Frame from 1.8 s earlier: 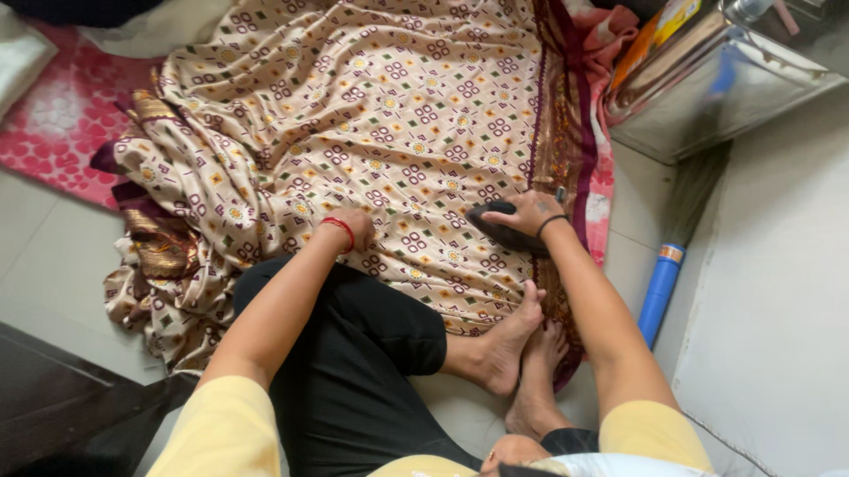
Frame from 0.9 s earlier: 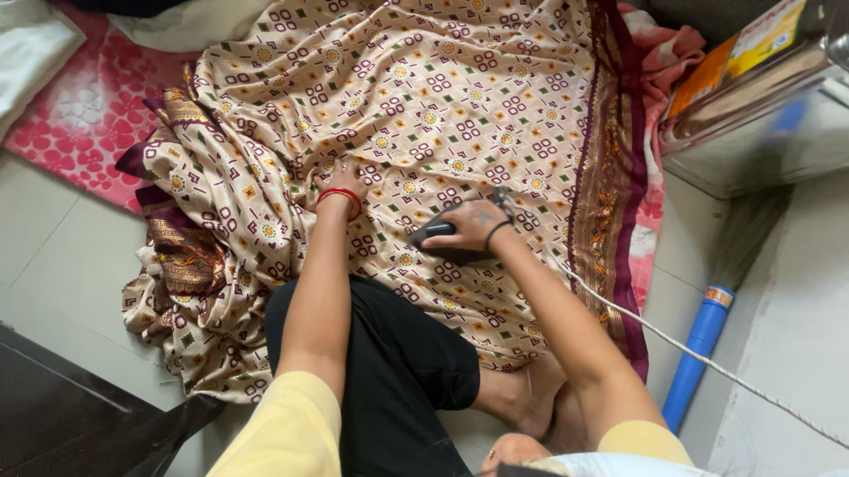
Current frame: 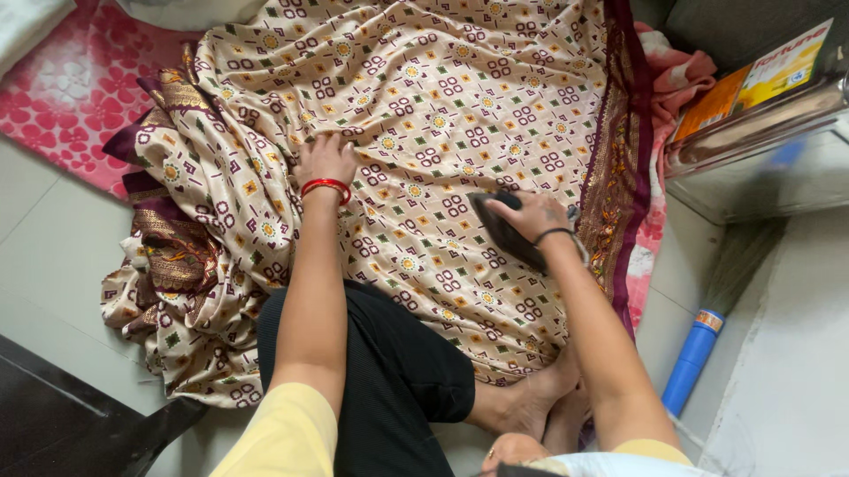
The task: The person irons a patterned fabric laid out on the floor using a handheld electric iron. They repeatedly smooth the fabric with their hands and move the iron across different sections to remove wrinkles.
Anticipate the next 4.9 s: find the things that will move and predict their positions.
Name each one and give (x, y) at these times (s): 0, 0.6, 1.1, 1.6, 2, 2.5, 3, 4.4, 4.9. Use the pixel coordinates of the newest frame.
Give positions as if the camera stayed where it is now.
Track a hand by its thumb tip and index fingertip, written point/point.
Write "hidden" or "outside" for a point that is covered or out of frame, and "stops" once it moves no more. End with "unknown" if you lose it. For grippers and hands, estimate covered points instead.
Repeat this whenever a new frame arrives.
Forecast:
black electric iron: (515, 229) (451, 222) (366, 187) (432, 210) (445, 229) (363, 159) (492, 184) (538, 169) (518, 255)
left hand: (348, 148)/(338, 138) (336, 142)/(330, 141) (268, 121)/(286, 130) (307, 154)/(282, 142) (306, 152)/(289, 137) (286, 133)/(277, 134) (321, 143)/(298, 135) (387, 174)/(375, 145) (386, 175)/(374, 145)
right hand: (486, 207)/(507, 203) (420, 241)/(443, 224) (321, 188)/(353, 180) (397, 209)/(412, 193) (413, 247)/(439, 229) (312, 144)/(344, 143) (470, 142)/(497, 150) (509, 136)/(536, 142) (490, 235)/(511, 231)

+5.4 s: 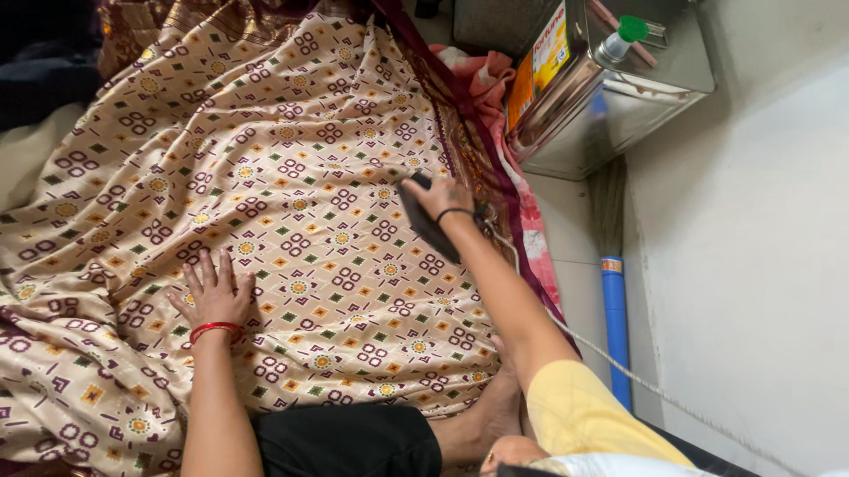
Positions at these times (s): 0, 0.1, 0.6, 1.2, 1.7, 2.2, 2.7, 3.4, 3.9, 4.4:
black electric iron: (432, 217) (442, 202) (488, 268) (493, 259) (494, 202) (508, 230) (521, 275) (507, 273) (486, 206) (475, 178)
left hand: (252, 276)/(223, 250) (252, 274)/(224, 250) (290, 280)/(265, 253) (316, 282)/(299, 249) (311, 276)/(295, 246) (309, 275)/(293, 246) (305, 276)/(288, 246) (291, 268)/(274, 242) (288, 269)/(268, 242) (282, 266)/(263, 242)
right hand: (402, 184)/(433, 190) (416, 166)/(446, 174) (467, 232)/(490, 238) (485, 227)/(494, 241) (489, 166)/(497, 179) (500, 195)/(504, 200) (505, 251)/(518, 252) (491, 258)/(501, 256) (476, 174)/(491, 192) (467, 139)/(478, 160)

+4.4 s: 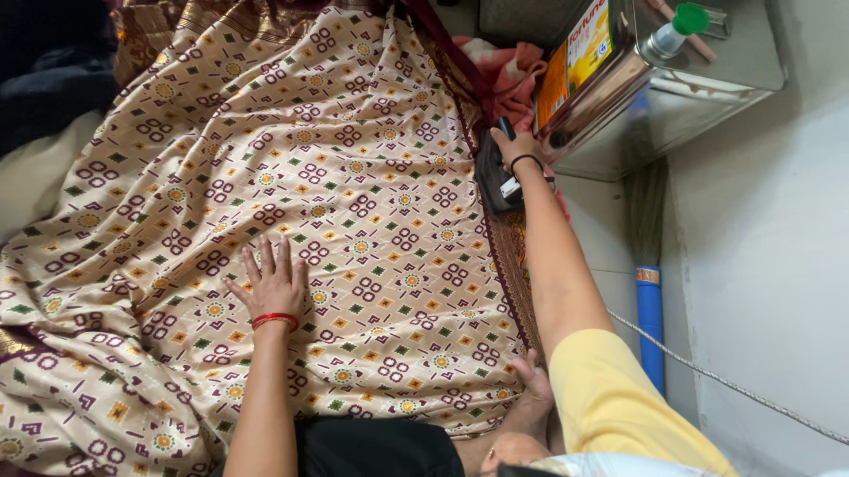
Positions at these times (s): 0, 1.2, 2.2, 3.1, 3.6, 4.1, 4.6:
black electric iron: (500, 172) (459, 148) (451, 257) (427, 162) (422, 287) (397, 185) (386, 138)
left hand: (302, 263)/(283, 238) (298, 266)/(275, 241) (296, 264)/(260, 242) (271, 265)/(244, 248) (268, 265)/(239, 250) (266, 268)/(235, 252) (258, 267)/(225, 253)
right hand: (493, 131)/(504, 153) (453, 104)/(467, 127) (442, 216)/(447, 234) (417, 116)/(426, 130) (414, 245)/(421, 262) (389, 138)/(397, 158) (371, 86)/(382, 106)

